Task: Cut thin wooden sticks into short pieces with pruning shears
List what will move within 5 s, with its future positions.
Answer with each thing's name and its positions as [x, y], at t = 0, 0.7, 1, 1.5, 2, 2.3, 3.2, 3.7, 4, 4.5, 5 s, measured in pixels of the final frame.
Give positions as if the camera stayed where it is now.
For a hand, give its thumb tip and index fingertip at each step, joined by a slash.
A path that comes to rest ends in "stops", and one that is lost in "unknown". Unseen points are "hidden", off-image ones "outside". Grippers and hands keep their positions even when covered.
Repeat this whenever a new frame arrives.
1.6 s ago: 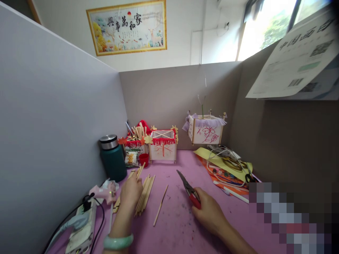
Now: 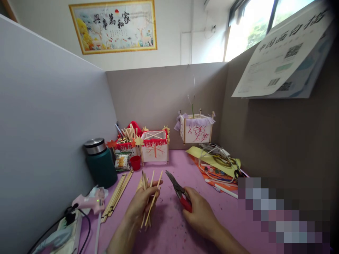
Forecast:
small bunch of wooden sticks: [147, 198] [149, 200] [149, 201] [150, 201] [150, 202] [150, 204] [151, 203] [151, 202] [151, 202] [152, 200] [155, 199]
thin wooden stick: [154, 198] [156, 199] [157, 200] [157, 203] [156, 204] [156, 204] [155, 205] [156, 203] [157, 202] [158, 204] [164, 197]
left hand: [158, 188]/[161, 182] [161, 189]/[163, 183] [161, 190]/[162, 183] [163, 191]/[165, 184] [163, 192]/[163, 184] [162, 194]/[162, 187] [162, 193]/[164, 186] [162, 194]/[164, 187] [163, 195]/[164, 187] [164, 190]/[165, 186] [167, 187]/[166, 183]
right hand: [188, 211]/[182, 196] [187, 211]/[181, 196] [188, 211]/[182, 195] [188, 212]/[181, 193] [188, 211]/[182, 201] [186, 209]/[184, 204] [187, 214]/[181, 193] [188, 211]/[185, 205] [188, 209]/[183, 197] [188, 211]/[183, 198] [180, 201]/[180, 198]

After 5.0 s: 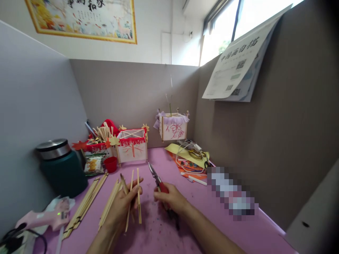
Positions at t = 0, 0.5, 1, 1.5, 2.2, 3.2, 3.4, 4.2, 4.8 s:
red-handled pruning shears: [160, 186] [162, 183] [176, 177] [165, 182] [155, 190] stops
small bunch of wooden sticks: [129, 199] [132, 200] [131, 205] [136, 209] [131, 208] stops
thin wooden stick: [139, 195] [141, 185] [149, 199] [138, 211] [129, 206] [128, 205] [127, 206] [129, 202] [127, 204]
left hand: [141, 185]/[142, 181] [142, 183]/[141, 184] [145, 189]/[149, 190] [150, 198]/[156, 193] [139, 185]/[143, 179] [136, 185]/[142, 179] stops
right hand: [155, 196]/[155, 193] [154, 190]/[156, 186] [169, 184]/[167, 178] [159, 191]/[160, 185] [161, 204]/[157, 188] [161, 205]/[157, 189] [161, 207]/[156, 191] [161, 202]/[159, 196] [160, 205]/[157, 194]

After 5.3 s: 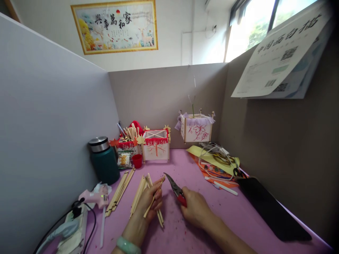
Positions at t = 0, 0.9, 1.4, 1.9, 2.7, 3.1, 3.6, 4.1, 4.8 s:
red-handled pruning shears: [178, 191] [180, 191] [184, 186] [182, 189] [182, 190] [185, 186] [183, 186] [181, 189] [180, 191]
small bunch of wooden sticks: [156, 201] [157, 201] [131, 177] [139, 186] [145, 192] [150, 197] [152, 198] stops
thin wooden stick: [154, 198] [157, 198] [130, 182] hidden hidden hidden hidden hidden hidden
thin wooden stick: hidden hidden hidden hidden hidden [160, 190] [162, 194] [159, 199] [155, 201]
left hand: [162, 183]/[165, 178] [164, 183]/[166, 178] [135, 180]/[133, 175] [136, 189]/[137, 189] unknown
right hand: [185, 204]/[183, 198] [186, 204]/[183, 199] [190, 201]/[187, 193] [189, 204]/[186, 195] [189, 205]/[186, 196] [190, 201]/[185, 188] [190, 202]/[185, 186] [188, 207]/[183, 191] [187, 204]/[186, 199]

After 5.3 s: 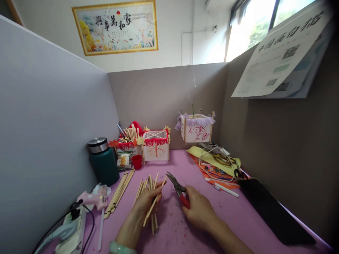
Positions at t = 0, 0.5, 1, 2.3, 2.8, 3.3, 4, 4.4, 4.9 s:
thin wooden stick: [155, 201] [156, 202] [155, 201] [153, 185] [159, 188] [160, 194] [158, 198] [157, 195] [157, 201]

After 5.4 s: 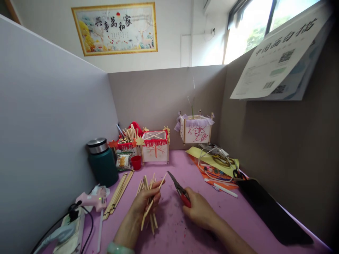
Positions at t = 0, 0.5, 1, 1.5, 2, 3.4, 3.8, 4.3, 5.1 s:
red-handled pruning shears: [182, 191] [180, 192] [185, 187] [182, 190] [184, 188] [179, 193] [178, 193] [184, 188] [189, 191]
small bunch of wooden sticks: [150, 202] [150, 203] [127, 177] [138, 187] [144, 192] [152, 201] [151, 201] [151, 199] [154, 208]
thin wooden stick: [156, 195] [156, 196] [129, 180] hidden hidden hidden hidden hidden hidden
thin wooden stick: hidden hidden hidden hidden [152, 190] [157, 201] [154, 200] [156, 194] [167, 199]
left hand: [160, 188]/[165, 181] [160, 189]/[165, 182] [134, 183]/[134, 180] [140, 191]/[137, 193] [155, 180]/[156, 180] [163, 190]/[164, 184] [162, 188]/[164, 184] [162, 185]/[161, 182] [164, 186]/[170, 199]

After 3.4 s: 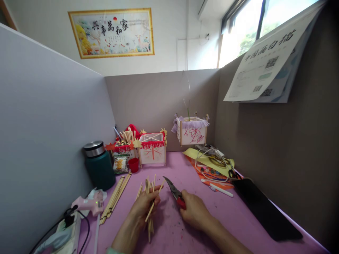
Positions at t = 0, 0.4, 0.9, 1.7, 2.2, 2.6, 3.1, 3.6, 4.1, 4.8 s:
red-handled pruning shears: [177, 195] [176, 194] [181, 189] [186, 192] [187, 186] [181, 191] [179, 194] stops
small bunch of wooden sticks: [149, 203] [149, 203] [148, 201] [151, 210] [153, 208] [151, 204] stops
thin wooden stick: [154, 202] [152, 202] [154, 196] [164, 200] [160, 209] [158, 204] stops
left hand: [161, 192]/[162, 186] [159, 190]/[161, 186] [159, 187]/[159, 183] [162, 188]/[167, 200] [167, 199]/[172, 194] [162, 193]/[165, 185] stops
right hand: [184, 206]/[183, 202] [181, 209]/[179, 198] [183, 203]/[183, 200] [182, 210]/[180, 201] [183, 198]/[182, 187] [185, 205]/[182, 194] [185, 208]/[181, 197] [185, 209]/[183, 201] stops

